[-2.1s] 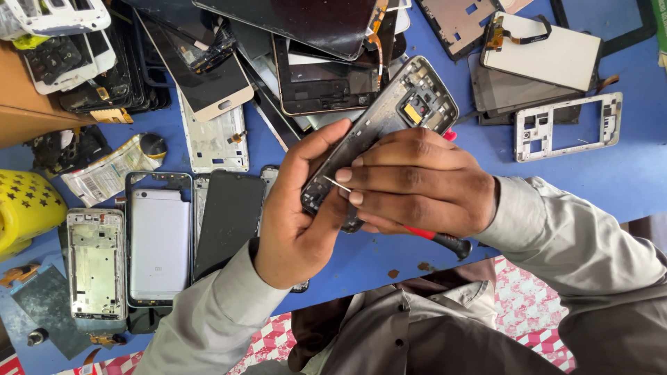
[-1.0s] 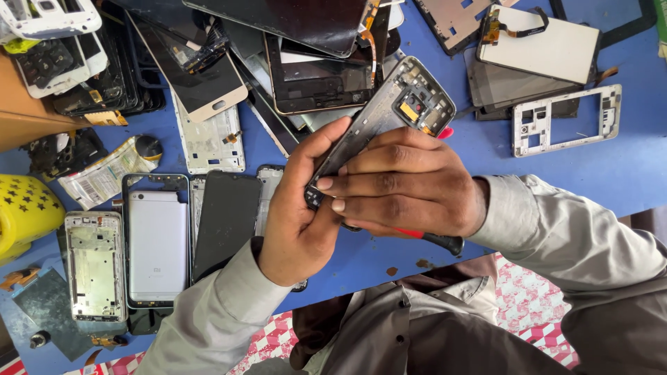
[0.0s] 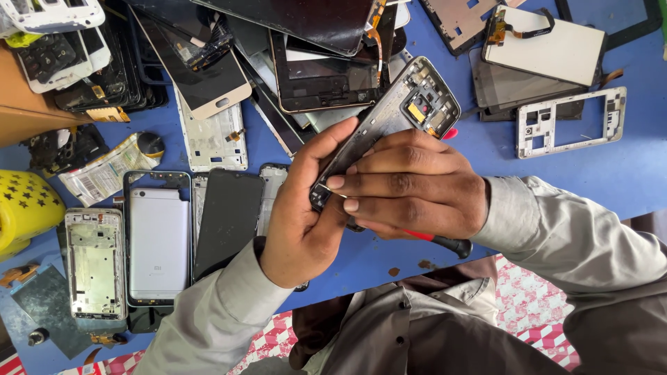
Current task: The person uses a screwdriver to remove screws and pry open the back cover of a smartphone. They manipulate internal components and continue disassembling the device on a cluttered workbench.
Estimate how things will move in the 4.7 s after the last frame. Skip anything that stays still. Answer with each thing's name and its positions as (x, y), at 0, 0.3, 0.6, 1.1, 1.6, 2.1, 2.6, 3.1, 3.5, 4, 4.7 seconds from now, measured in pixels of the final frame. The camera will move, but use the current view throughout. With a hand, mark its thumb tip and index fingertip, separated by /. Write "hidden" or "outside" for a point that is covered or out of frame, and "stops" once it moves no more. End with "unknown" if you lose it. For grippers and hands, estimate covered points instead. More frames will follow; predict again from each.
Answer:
red and black screwdriver: (399, 222) (396, 224) (394, 223) (396, 220) (391, 224) (392, 219) (398, 217) (400, 213) (402, 206) (406, 201) (433, 179)
left hand: (350, 185)/(348, 132) (346, 188)/(350, 127) (337, 190)/(349, 131) (346, 186)/(349, 130) (345, 188)/(347, 137) (347, 183)/(349, 132) (346, 182)/(349, 133) (344, 182)/(346, 132) (341, 180)/(346, 131) (341, 178)/(345, 130) (335, 182)/(345, 124)
right hand: (352, 214)/(351, 201) (352, 215)/(350, 203) (353, 216)/(347, 199) (355, 214)/(350, 196) (354, 218)/(347, 201) (355, 213)/(348, 191) (356, 210)/(351, 190) (356, 205)/(354, 182) (356, 201)/(357, 176) (360, 180)/(361, 165) (391, 151)/(387, 137)

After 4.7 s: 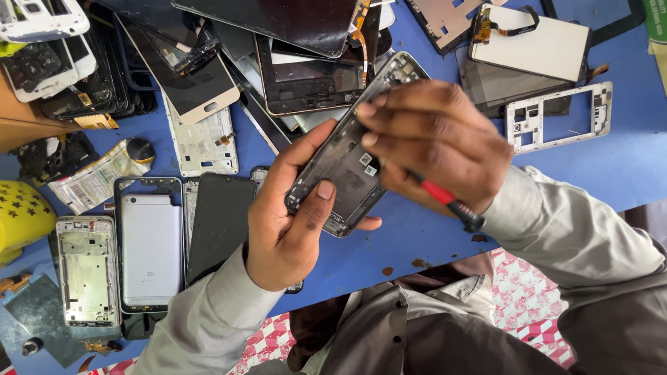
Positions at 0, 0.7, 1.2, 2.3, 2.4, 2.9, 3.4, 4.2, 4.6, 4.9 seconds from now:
red and black screwdriver: (420, 178) (435, 162) (437, 160) (446, 166) (447, 161) (435, 178) (416, 197) (440, 163) (456, 139) (455, 138)
right hand: (379, 152)/(373, 138) (397, 115)/(388, 118) (396, 128)/(405, 126) (390, 123)/(409, 127) (392, 117)/(407, 120) (374, 138)/(389, 138) (359, 158)/(364, 155) (391, 119)/(403, 123) (415, 79)/(418, 87) (423, 87)/(428, 91)

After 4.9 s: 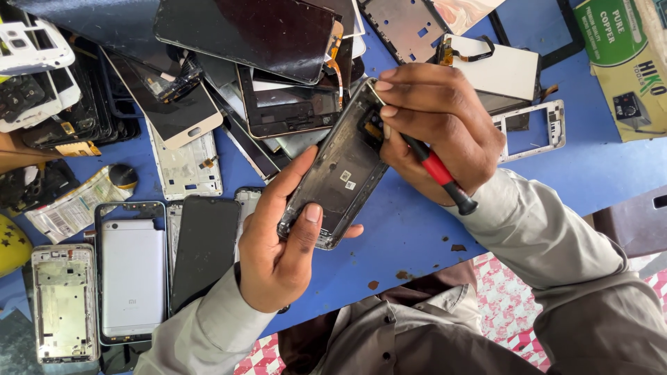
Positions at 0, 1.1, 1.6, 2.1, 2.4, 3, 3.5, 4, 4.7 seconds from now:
dark gray opened smartphone frame: (342, 166) (343, 217) (346, 217) (353, 213) (355, 216) (353, 233) (350, 241) (353, 233) (351, 228)
red and black screwdriver: (424, 154) (407, 204) (399, 217) (401, 212) (402, 218) (400, 237) (385, 248) stops
left hand: (315, 205)/(315, 151) (319, 248)/(347, 145) (331, 243)/(335, 150) (354, 243)/(334, 149) (354, 249)/(334, 157) (367, 260)/(334, 179) (371, 282)/(329, 182) (366, 279)/(336, 181) (364, 255)/(327, 181)
right hand: (392, 108)/(396, 112) (367, 174)/(370, 165) (348, 217)/(353, 199) (353, 188)/(360, 175) (349, 189)/(362, 179) (354, 231)/(359, 207) (354, 249)/(348, 236) (343, 261)/(339, 229) (345, 252)/(340, 218)

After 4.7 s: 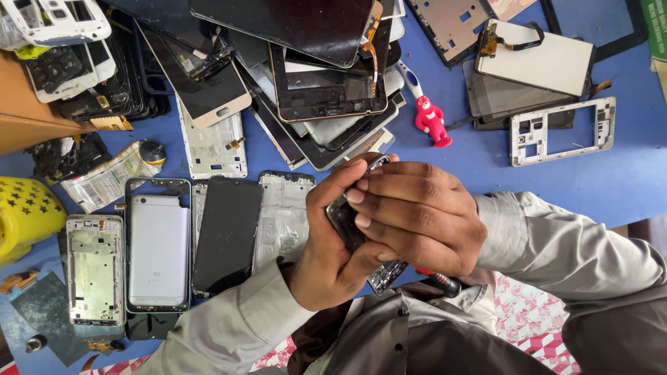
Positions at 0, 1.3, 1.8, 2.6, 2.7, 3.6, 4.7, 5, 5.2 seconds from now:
dark gray opened smartphone frame: (375, 223) (317, 210) (314, 208) (317, 211) (320, 213) (333, 239) (350, 232) stops
red and black screwdriver: (405, 248) (455, 164) (458, 161) (488, 168) (481, 170) (444, 147) (403, 236) (397, 237) (397, 236)
left hand: (386, 252)/(354, 171) (323, 208)/(290, 147) (317, 198)/(286, 145) (313, 205)/(294, 151) (316, 209)/(298, 152) (243, 208)/(342, 161) (292, 184)/(365, 150) (293, 185)/(367, 153) (292, 183)/(371, 155)
right hand: (367, 246)/(365, 211) (403, 139)/(411, 131) (411, 134)/(404, 123) (506, 150)/(408, 126) (455, 130)/(401, 120) (416, 143)/(417, 84) (369, 230)/(377, 217) (361, 229)/(373, 218) (360, 227)/(371, 218)

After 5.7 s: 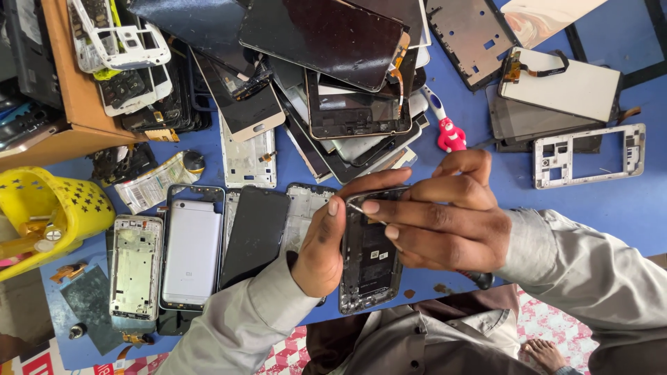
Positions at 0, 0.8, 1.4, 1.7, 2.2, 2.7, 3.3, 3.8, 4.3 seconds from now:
dark gray opened smartphone frame: (373, 249) (388, 229) (370, 237) (366, 240) (368, 242) stops
red and black screwdriver: (422, 247) (420, 268) (407, 273) (401, 276) (391, 280) (393, 284) (397, 281) stops
left hand: (329, 200)/(398, 178) (340, 223)/(400, 195) (323, 218)/(374, 198) (317, 204)/(361, 205) (319, 206)/(362, 207) (304, 195)/(368, 211) (329, 204)/(372, 215) (313, 194)/(372, 211) (314, 191)/(373, 211)
right hand: (384, 238)/(401, 231) (384, 248)/(402, 258) (372, 271)/(377, 273) (374, 269)/(374, 273) (366, 263)/(374, 264) (367, 269)/(375, 273) (363, 271)/(381, 262) (370, 268)/(380, 263) (365, 269)/(375, 263)

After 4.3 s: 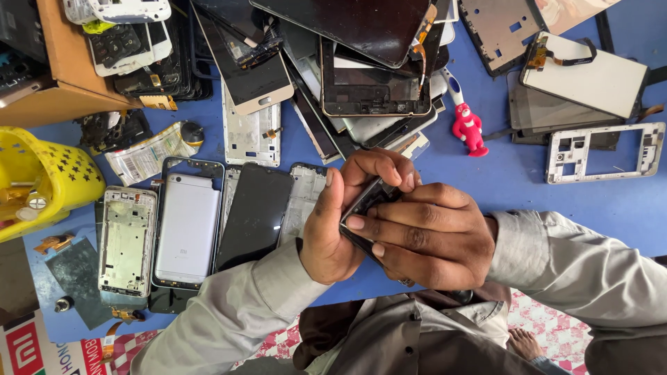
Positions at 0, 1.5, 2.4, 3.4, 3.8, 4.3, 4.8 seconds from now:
dark gray opened smartphone frame: (384, 227) (384, 228) (388, 230) (372, 232) (371, 227) (369, 226) (368, 223)
red and black screwdriver: (409, 262) (410, 261) (415, 255) (470, 217) (474, 223) (453, 222) (444, 226)
left hand: (325, 168)/(387, 193) (326, 169)/(387, 193) (317, 178)/(391, 188) (267, 167)/(372, 176) (267, 165)/(374, 165) (270, 165)/(379, 169) (273, 164)/(376, 168)
right hand: (375, 254)/(388, 248) (380, 253)/(390, 250) (382, 248)/(402, 242) (446, 255)/(434, 185) (444, 243)/(442, 189) (421, 233)/(422, 191) (407, 233)/(413, 200)

